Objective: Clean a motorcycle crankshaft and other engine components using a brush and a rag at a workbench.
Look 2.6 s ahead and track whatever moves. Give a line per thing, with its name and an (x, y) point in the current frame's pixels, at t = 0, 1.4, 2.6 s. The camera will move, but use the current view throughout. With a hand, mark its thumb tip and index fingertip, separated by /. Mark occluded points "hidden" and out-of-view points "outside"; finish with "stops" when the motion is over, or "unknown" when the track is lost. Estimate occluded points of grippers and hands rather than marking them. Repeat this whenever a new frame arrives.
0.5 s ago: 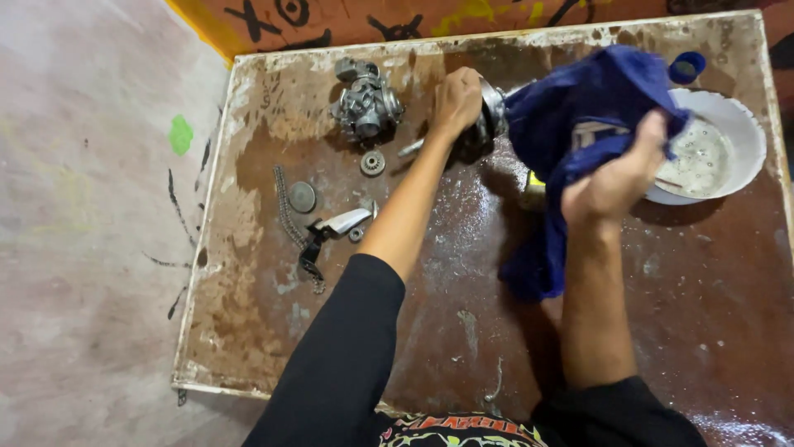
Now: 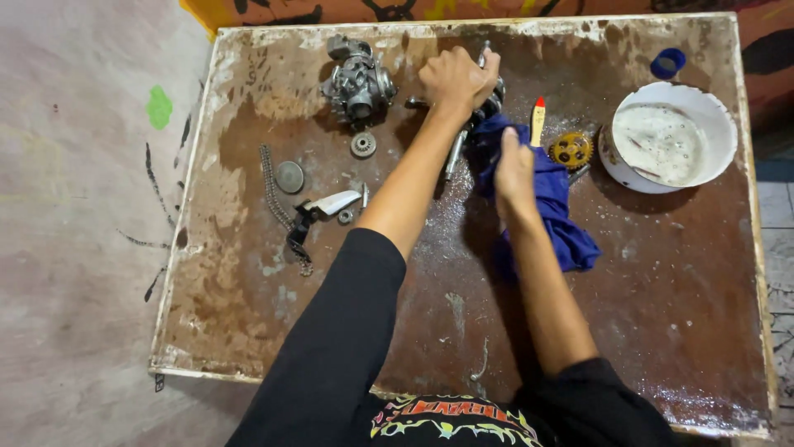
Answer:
blue rag: (543, 196) (540, 198) (527, 198)
left hand: (487, 48)/(465, 78) (492, 60)/(467, 64) (469, 60)/(462, 63)
right hand: (515, 129)/(494, 147) (499, 102)/(496, 84) (509, 83)/(500, 100)

